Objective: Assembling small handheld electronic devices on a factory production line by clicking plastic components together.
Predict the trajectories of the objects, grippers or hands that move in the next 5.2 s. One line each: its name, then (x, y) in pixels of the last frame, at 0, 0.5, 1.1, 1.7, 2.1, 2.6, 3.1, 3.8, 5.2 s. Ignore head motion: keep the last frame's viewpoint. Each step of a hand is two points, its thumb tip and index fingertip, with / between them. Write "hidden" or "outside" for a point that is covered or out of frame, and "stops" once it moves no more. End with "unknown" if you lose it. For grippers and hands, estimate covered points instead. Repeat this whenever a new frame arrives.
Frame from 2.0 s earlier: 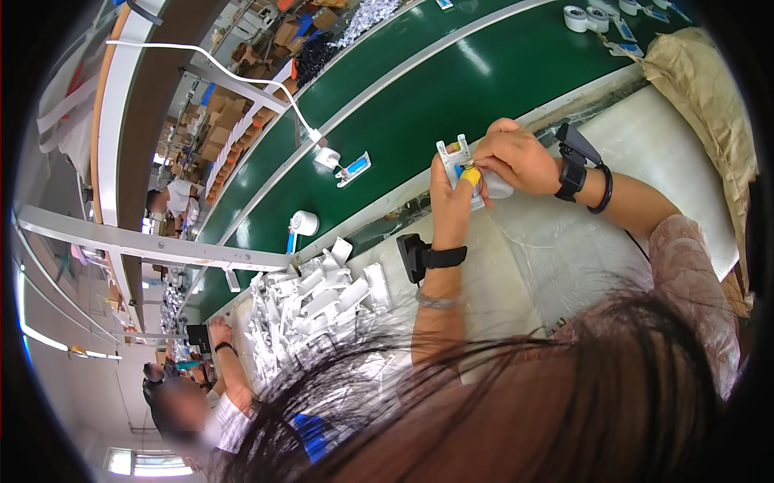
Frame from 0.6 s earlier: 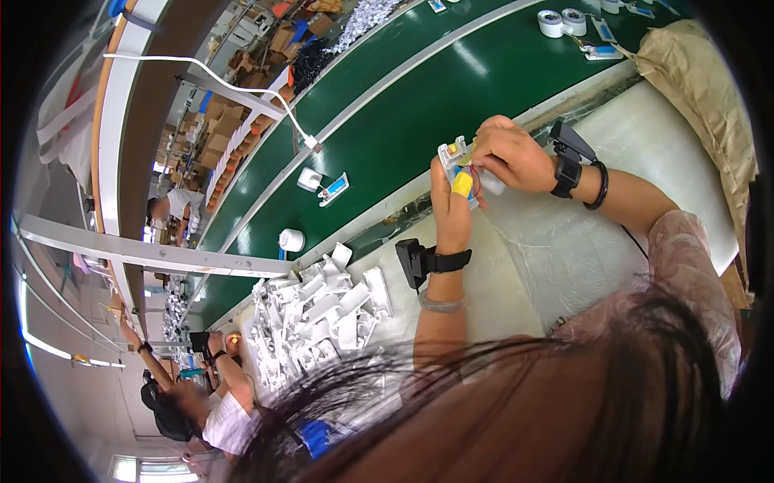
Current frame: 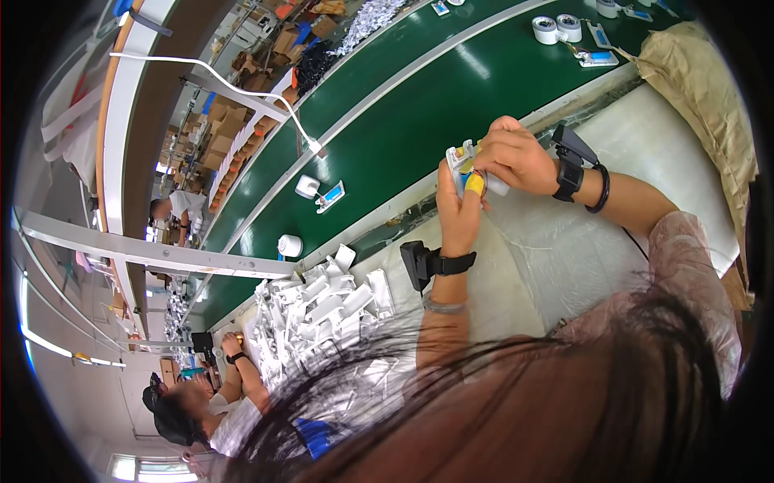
white mini fan assembly with blue battery: (466, 175) (466, 173) (466, 175) (468, 172) (472, 182) (414, 183) (436, 152) (351, 211) (351, 211)
white mini fan assembly with blue battery: (597, 58) (597, 58) (597, 58) (597, 58) (597, 58) (597, 58) (547, 81) (477, 186) (465, 174)
left hand: (473, 182)/(464, 150) (474, 180)/(466, 156) (473, 178)/(466, 156) (469, 173)/(467, 160) (453, 166)/(468, 165) (387, 184)/(388, 169) (425, 181)/(427, 169) (464, 171)/(466, 160) (463, 176)/(460, 157)
right hand: (484, 168)/(480, 163) (486, 165)/(480, 163) (481, 168)/(480, 165) (481, 168)/(481, 167) (480, 168)/(479, 161) (532, 60)/(529, 47) (541, 91)/(547, 75) (491, 158)/(481, 142) (478, 171)/(471, 159)

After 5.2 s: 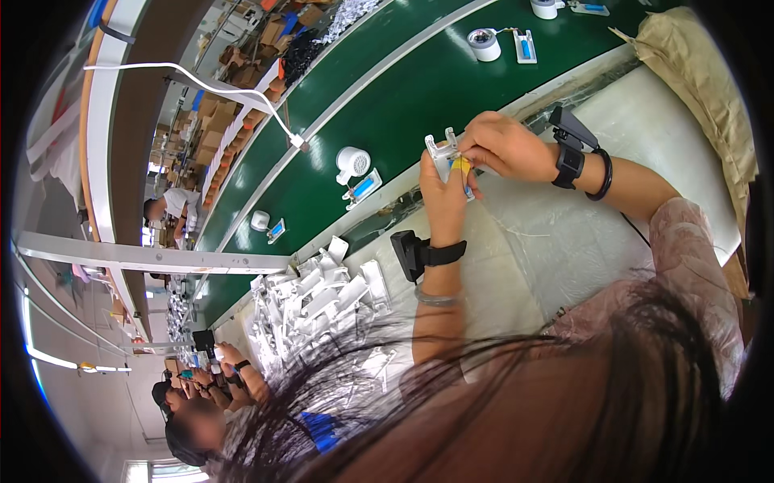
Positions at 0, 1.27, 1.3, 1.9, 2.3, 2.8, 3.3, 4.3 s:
white mini fan assembly with blue battery: (453, 164) (456, 166) (455, 166) (450, 167) (451, 164) (452, 162) (451, 163) (359, 172)
white mini fan assembly with blue battery: (525, 46) (525, 46) (525, 46) (525, 46) (525, 46) (525, 46) (525, 46) (448, 95)
left hand: (456, 163)/(452, 143) (465, 169)/(458, 146) (466, 169)/(458, 146) (462, 168)/(458, 146) (460, 162)/(456, 143) (460, 157)/(459, 144) (458, 158)/(458, 144) (422, 160)/(429, 149)
right hand: (471, 157)/(463, 145) (477, 158)/(472, 151) (477, 158)/(472, 151) (477, 158)/(471, 151) (475, 156)/(470, 149) (476, 155)/(471, 149) (474, 158)/(470, 152) (451, 79)/(448, 76)

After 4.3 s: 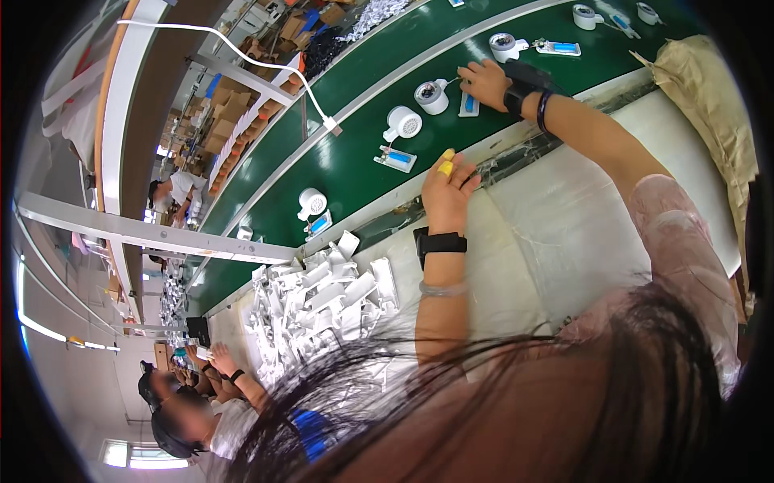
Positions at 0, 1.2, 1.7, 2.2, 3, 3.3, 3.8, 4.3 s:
white mini fan assembly with blue battery: (469, 103) (481, 159) (487, 174) (489, 163) (490, 162) (490, 161) (488, 162) (490, 174)
left hand: (440, 164)/(447, 154) (474, 156)/(474, 143) (478, 160)/(481, 153) (489, 171)/(483, 149) (491, 173)/(485, 151) (489, 167)/(486, 148) (489, 162)/(491, 162) (468, 156)/(486, 156)
right hand: (473, 87)/(469, 84) (509, 149)/(509, 144) (499, 152)/(498, 145) (500, 163)/(500, 159) (502, 163)/(501, 158) (504, 162)/(503, 157) (503, 163)/(502, 160) (508, 156)/(501, 143)

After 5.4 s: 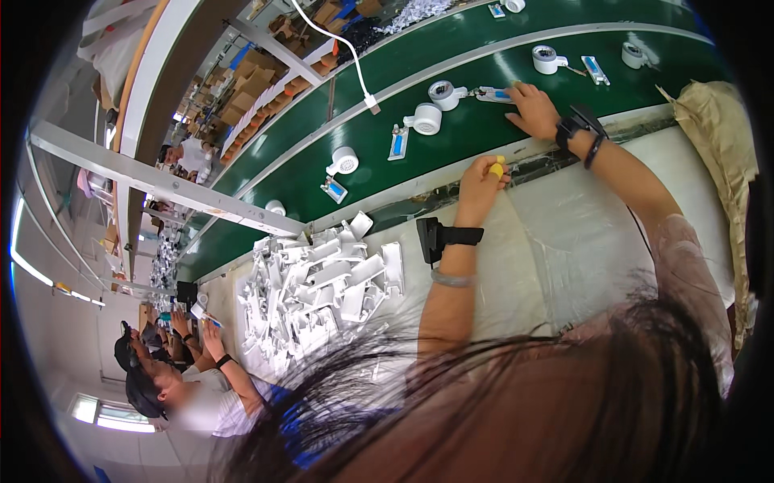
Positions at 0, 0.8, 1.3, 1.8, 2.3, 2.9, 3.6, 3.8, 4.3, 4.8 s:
white mini fan assembly with blue battery: (497, 94) (504, 189) (527, 178) (525, 161) (518, 164) (521, 158) (526, 156) (527, 155) (527, 149) (530, 147)
left hand: (497, 168)/(501, 159) (485, 157)/(491, 154) (509, 178)/(510, 141) (507, 171)/(508, 159) (496, 154)/(504, 153) (500, 169)/(502, 148) (506, 171)/(509, 148) (507, 172)/(509, 149) (513, 165)/(507, 143) (511, 165)/(507, 149)
right hand: (513, 116)/(507, 92) (512, 154)/(508, 135) (522, 177)/(508, 155) (530, 170)/(529, 174) (530, 154)/(534, 146) (521, 166)/(519, 161) stops

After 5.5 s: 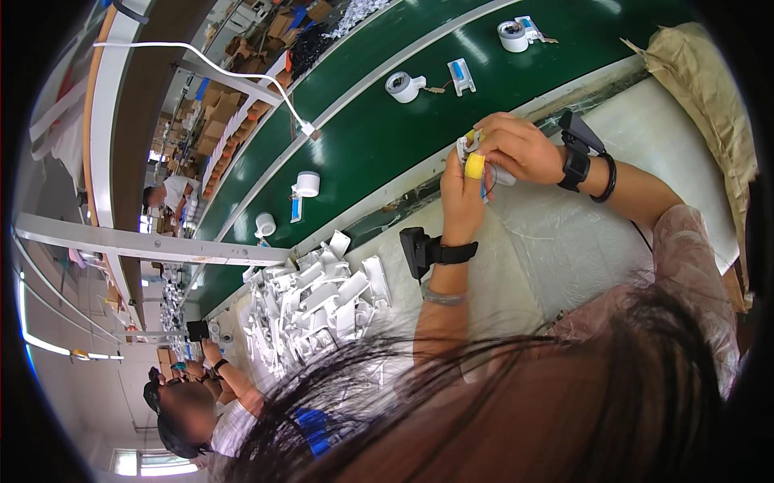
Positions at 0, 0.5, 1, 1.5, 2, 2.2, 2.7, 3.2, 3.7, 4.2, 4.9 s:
white mini fan assembly with blue battery: (472, 165) (477, 163) (475, 159) (367, 184) (323, 188) stops
white mini fan assembly with blue battery: (461, 76) (461, 76) (461, 76) (461, 76) (409, 105) (407, 116) (460, 162) (461, 165) (458, 169) (465, 177) (465, 169)
left hand: (476, 154)/(477, 140) (477, 154)/(481, 145) (475, 154)/(481, 147) (367, 179)/(376, 167) (419, 158)/(426, 148) (427, 157)/(427, 146) (485, 156)/(470, 139) (459, 153)/(472, 152) (461, 151)/(467, 143) (467, 156)/(473, 149) (479, 166)/(470, 140)
right hand: (488, 158)/(484, 149) (490, 156)/(484, 149) (488, 157)/(484, 147) (481, 142)/(468, 129) (412, 114)/(394, 93) (420, 123)/(406, 108) (482, 145)/(464, 137) (493, 153)/(495, 149) (511, 165)/(513, 174) (495, 140)/(492, 126) (494, 159)/(492, 154)

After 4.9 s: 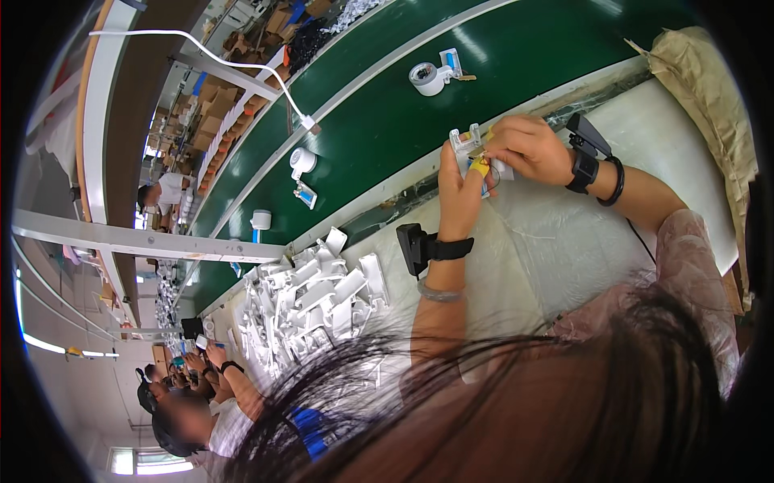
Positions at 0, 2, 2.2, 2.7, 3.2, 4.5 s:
white mini fan assembly with blue battery: (473, 162) (473, 159) (472, 157) (477, 159) (478, 159) (423, 166)
left hand: (479, 162)/(470, 136) (475, 151)/(477, 137) (474, 151)/(477, 138) (482, 152)/(487, 143) (481, 150)/(487, 144) (398, 157)/(419, 144)
right hand: (495, 156)/(493, 150) (494, 154)/(490, 147) (493, 156)/(487, 145) (494, 153)/(490, 143) (494, 152)/(489, 145) (495, 131)/(489, 119)

